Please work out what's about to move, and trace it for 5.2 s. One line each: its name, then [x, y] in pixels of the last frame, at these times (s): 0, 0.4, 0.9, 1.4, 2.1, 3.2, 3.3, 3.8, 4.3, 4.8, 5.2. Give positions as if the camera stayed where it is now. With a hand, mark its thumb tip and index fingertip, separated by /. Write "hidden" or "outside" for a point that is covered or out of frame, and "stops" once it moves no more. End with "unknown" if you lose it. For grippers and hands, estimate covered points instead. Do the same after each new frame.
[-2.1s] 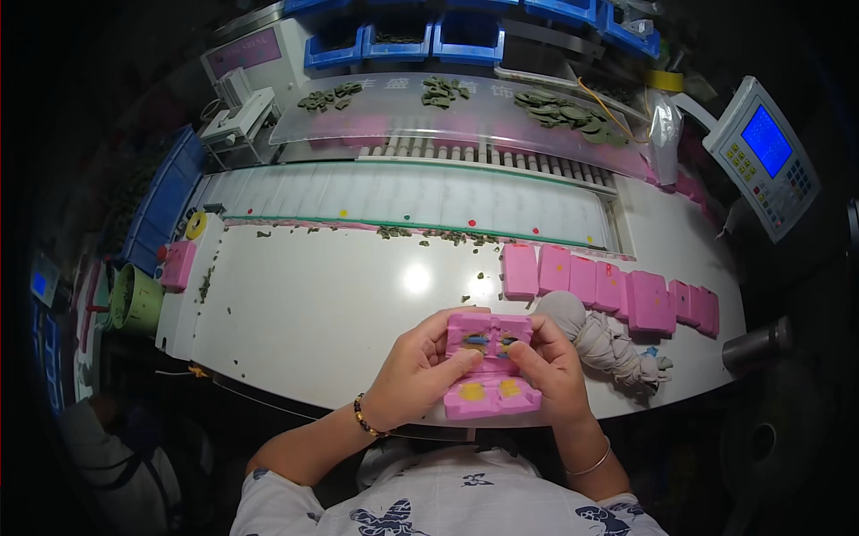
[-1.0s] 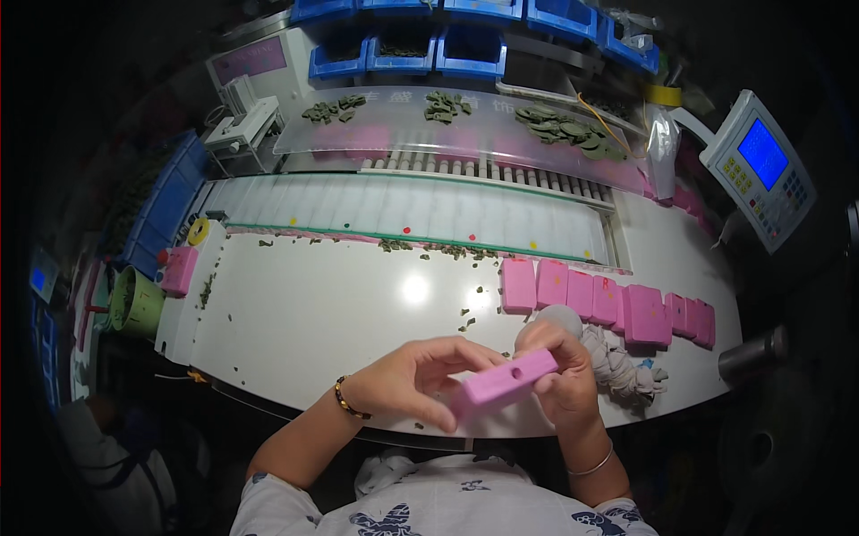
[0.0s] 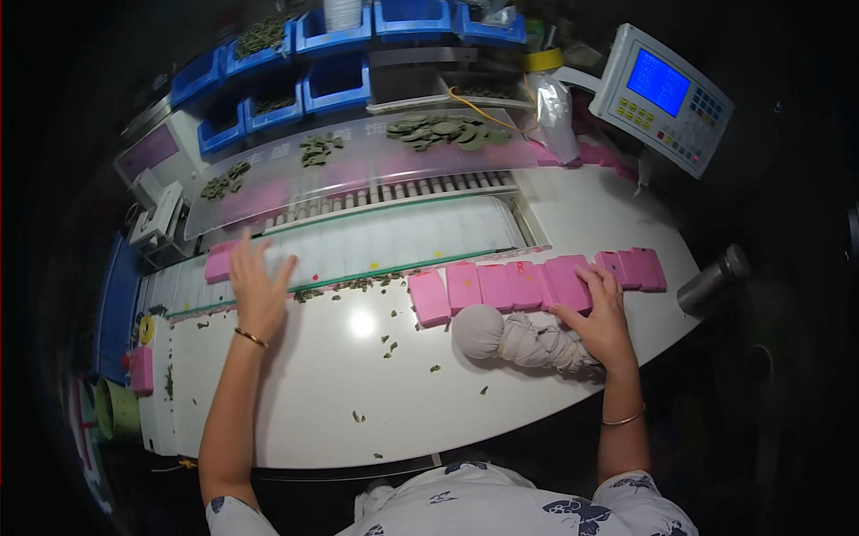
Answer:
large pink rubber mold: [568, 283] [575, 286] [661, 262] [646, 272] [449, 294] hidden hidden hidden hidden [402, 305] [402, 305]
long row of pink molds with red marks: [497, 285] [497, 285] [569, 282] [562, 288] [311, 327] [259, 335] stops
short row of pink molds: [587, 155] [587, 155] [587, 155] [587, 155] [587, 155] [587, 155] [587, 155] [577, 153] [570, 155] [589, 212] [595, 269]
left hand: [290, 263]/[267, 243] [467, 299]/[463, 259] [485, 295]/[492, 256] [484, 306]/[499, 272] [235, 360]/[241, 324] [548, 195]/[540, 167] [530, 179]/[521, 152] [526, 175]/[518, 152] [533, 179]/[525, 155] [564, 235]/[558, 211] [558, 303]/[549, 268]
right hand: [561, 307]/[587, 267] [567, 312]/[585, 264] [649, 277]/[670, 249] [632, 277]/[654, 253] [452, 321]/[458, 266] [614, 203]/[631, 192] [615, 196]/[631, 192] [621, 178]/[634, 172] [606, 156]/[612, 152] [628, 202]/[638, 190] [636, 237]/[645, 234]

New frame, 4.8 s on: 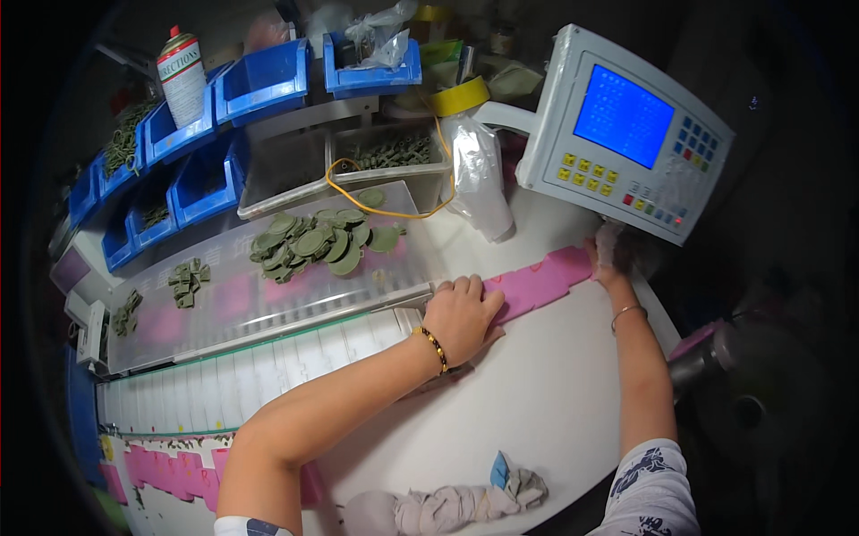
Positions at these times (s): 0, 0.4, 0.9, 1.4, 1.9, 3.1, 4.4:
large pink rubber mold: [307, 482] [307, 482] [307, 482] [289, 471] outside outside outside
short row of pink molds: [534, 284] [538, 369] [503, 401] stops
left hand: [497, 331]/[487, 302] [487, 427]/[473, 389] [278, 420]/[262, 382] [317, 484]/[278, 415] outside/[249, 510] outside/[308, 525] outside/[274, 529]
right hand: [588, 246]/[599, 230] [596, 304]/[609, 294] [525, 416]/[526, 388] outside/[349, 503] outside/[318, 522] outside [310, 532]/[291, 527]

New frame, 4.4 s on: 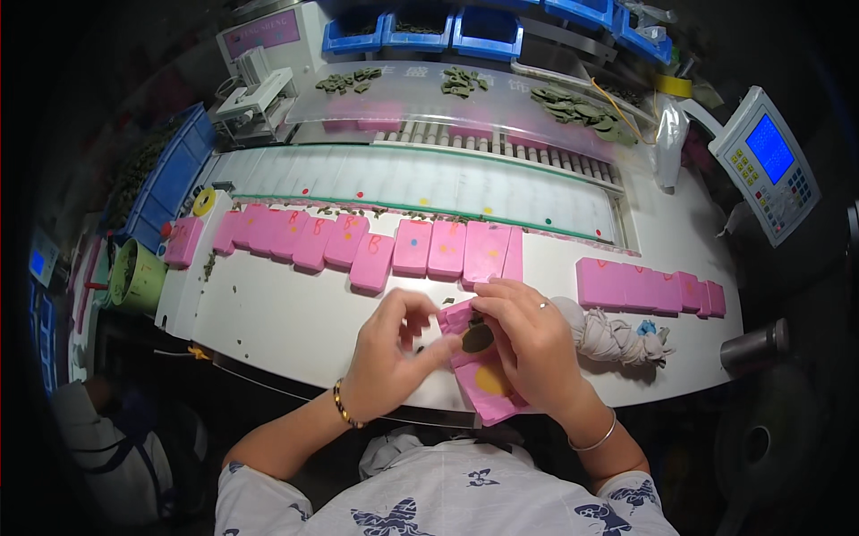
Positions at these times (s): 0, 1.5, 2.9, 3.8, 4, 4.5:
large pink rubber mold: [482, 362] [469, 342] [489, 359] stops
round dark green wax piece: [476, 338] [470, 316] [506, 299] [502, 309] [509, 304] [506, 317]
left hand: [453, 344]/[443, 315] [458, 284]/[460, 288] [468, 303]/[490, 301] [479, 312]/[490, 310] [483, 318]/[490, 301] [475, 316]/[486, 311]
right hand: [493, 323]/[486, 308] [474, 337]/[480, 303] [524, 325]/[530, 317] [528, 322]/[529, 300] [538, 307]/[533, 295] [537, 308]/[528, 299]

